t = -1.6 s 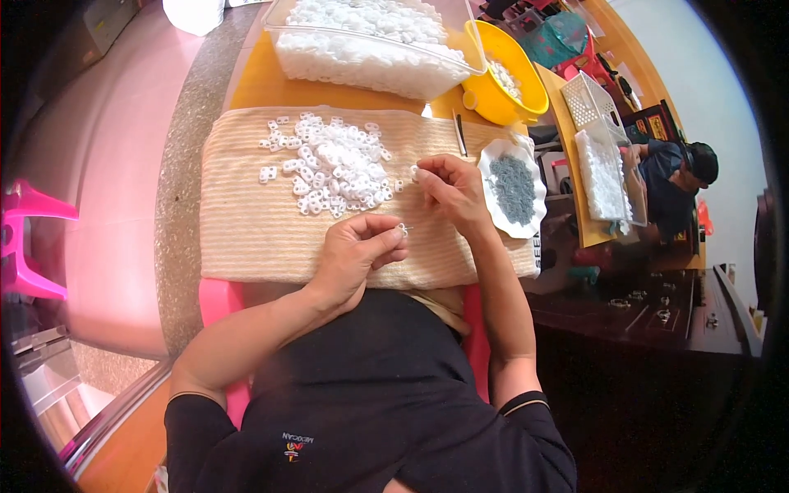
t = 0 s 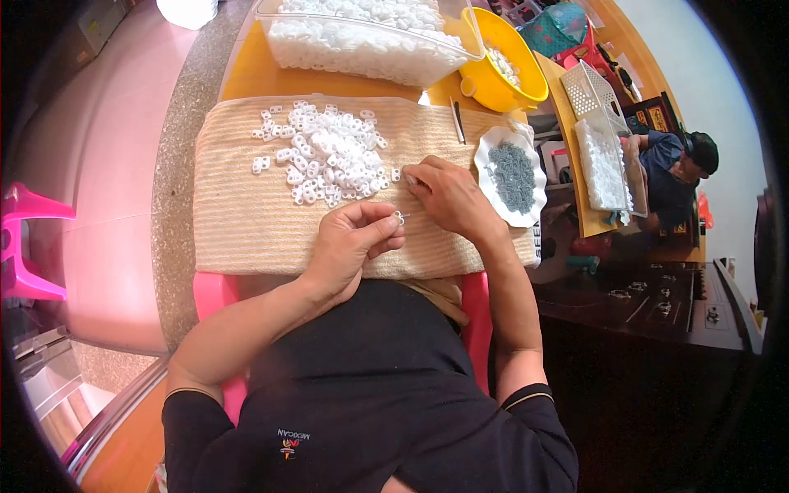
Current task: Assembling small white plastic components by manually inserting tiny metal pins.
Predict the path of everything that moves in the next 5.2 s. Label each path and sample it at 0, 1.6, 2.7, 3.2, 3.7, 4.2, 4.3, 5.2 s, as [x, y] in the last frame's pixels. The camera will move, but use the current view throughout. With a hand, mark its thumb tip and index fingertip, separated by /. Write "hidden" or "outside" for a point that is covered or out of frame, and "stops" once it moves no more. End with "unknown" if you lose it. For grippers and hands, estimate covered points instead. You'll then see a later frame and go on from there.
white plastic housing with holes: [411, 179] [416, 213] hidden [410, 219] [411, 222] stops
left hand: [392, 218]/[393, 212] [393, 219]/[394, 214] [396, 221]/[397, 216] [398, 223]/[399, 217] [399, 225]/[399, 220] [401, 226]/[402, 219] [401, 226]/[402, 219] [404, 229]/[399, 228]
right hand: [417, 183]/[414, 176] [417, 224]/[411, 203] unknown

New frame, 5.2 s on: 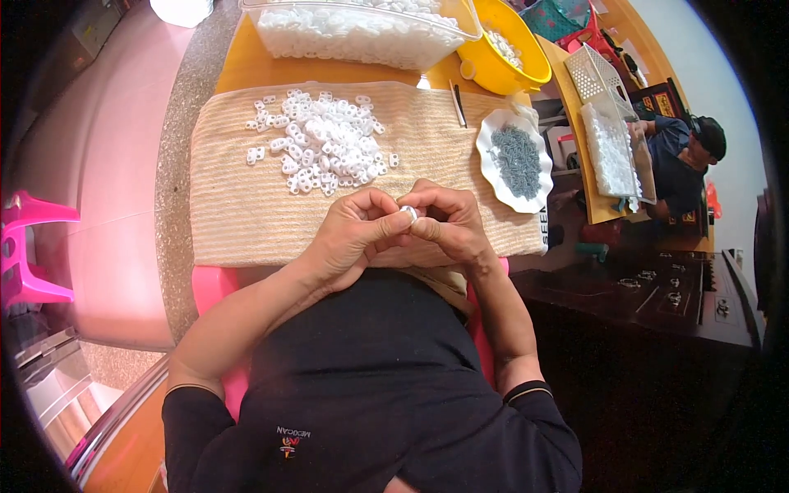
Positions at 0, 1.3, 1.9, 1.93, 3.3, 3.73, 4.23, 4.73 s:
white plastic housing with holes: [409, 214] [413, 200] [576, 94] [581, 83] hidden hidden hidden hidden
left hand: [403, 216]/[398, 215] [390, 196]/[397, 201] [394, 206]/[399, 206] [394, 206]/[399, 206] [391, 195]/[400, 197] [388, 196]/[396, 200] [389, 202]/[395, 198] [396, 209]/[397, 202]
right hand: [411, 229]/[400, 210] [416, 213]/[410, 191] [569, 101]/[576, 89] [572, 89]/[579, 79] [408, 176]/[412, 171] [407, 205]/[409, 200] [402, 212]/[404, 201] [498, 169]/[500, 157]

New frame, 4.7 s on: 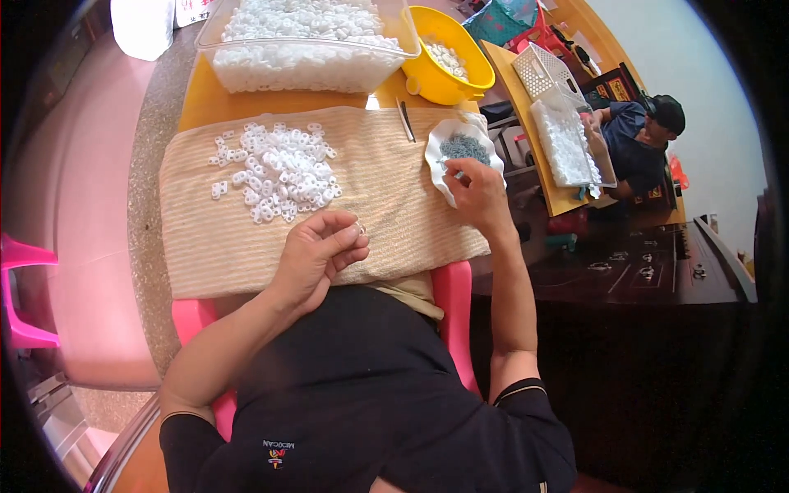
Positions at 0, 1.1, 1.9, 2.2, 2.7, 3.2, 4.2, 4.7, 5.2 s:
right hand: [449, 178]/[449, 166] [458, 177]/[456, 169] [372, 229]/[368, 226] [371, 229]/[366, 226] [372, 231]/[367, 227] [373, 230]/[369, 226] [370, 232]/[367, 233] stops

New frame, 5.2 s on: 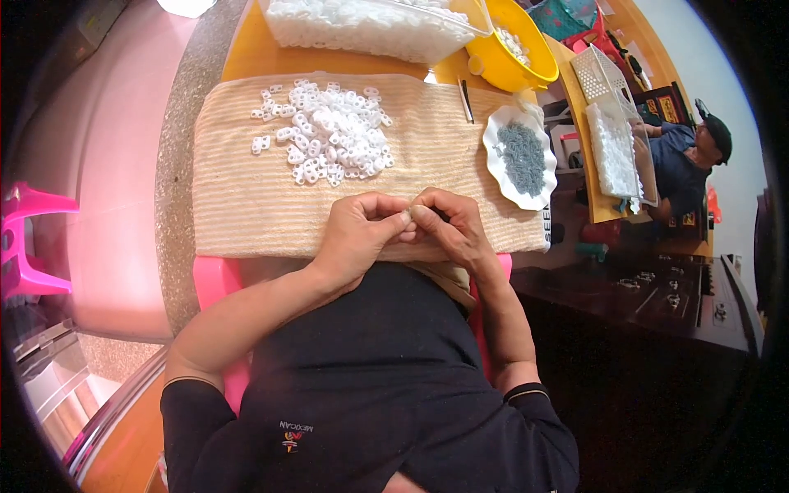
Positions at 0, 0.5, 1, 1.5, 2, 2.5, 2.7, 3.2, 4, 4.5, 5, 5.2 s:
right hand: [415, 210]/[414, 216] [427, 204]/[415, 208] [436, 181]/[429, 178] [395, 126]/[390, 113] [393, 131]/[394, 121] [409, 135]/[410, 128] [410, 133]/[411, 126] [401, 147]/[398, 137] [396, 144]/[398, 138] [429, 178]/[427, 170] [427, 180]/[423, 165] [430, 188]/[426, 171]

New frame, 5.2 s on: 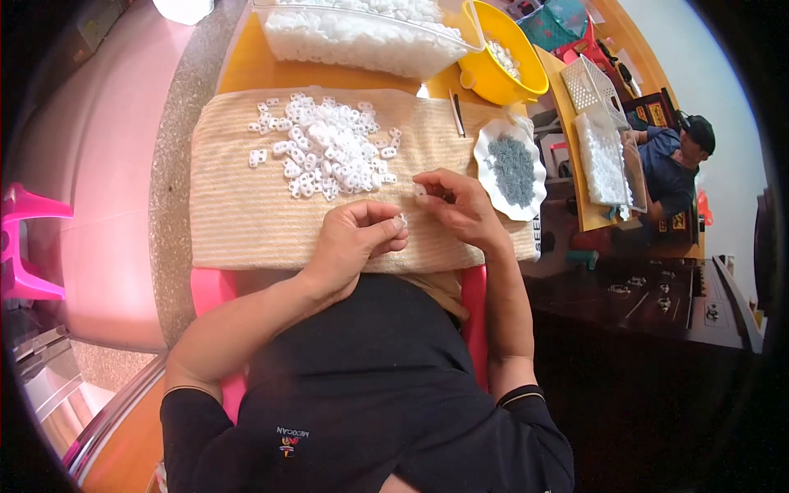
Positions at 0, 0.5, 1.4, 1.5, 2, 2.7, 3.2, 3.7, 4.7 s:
white plastic housing with holes: [419, 190] [418, 203] [416, 209] [416, 209] [416, 211] [410, 217] stops
right hand: [422, 200]/[419, 184] [421, 213]/[413, 195] [418, 218]/[409, 199] [419, 218]/[410, 199] [420, 220]/[410, 201] [415, 226]/[404, 205] [415, 226]/[403, 207] [417, 227]/[404, 207] [407, 232]/[394, 213]

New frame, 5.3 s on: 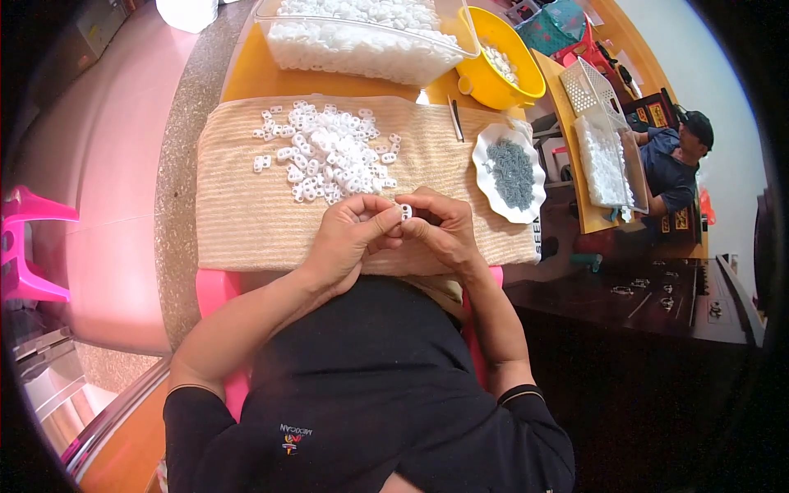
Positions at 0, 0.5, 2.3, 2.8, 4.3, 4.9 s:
left hand: [395, 210]/[395, 210] [391, 211]/[397, 212] [388, 208]/[389, 212] [386, 204]/[391, 209] [403, 221]/[404, 224] [386, 204]/[395, 208]
right hand: [404, 225]/[397, 202] [407, 223]/[399, 201] [396, 227]/[394, 201] [405, 219]/[401, 198] [403, 153]/[405, 150] [404, 207]/[403, 205]

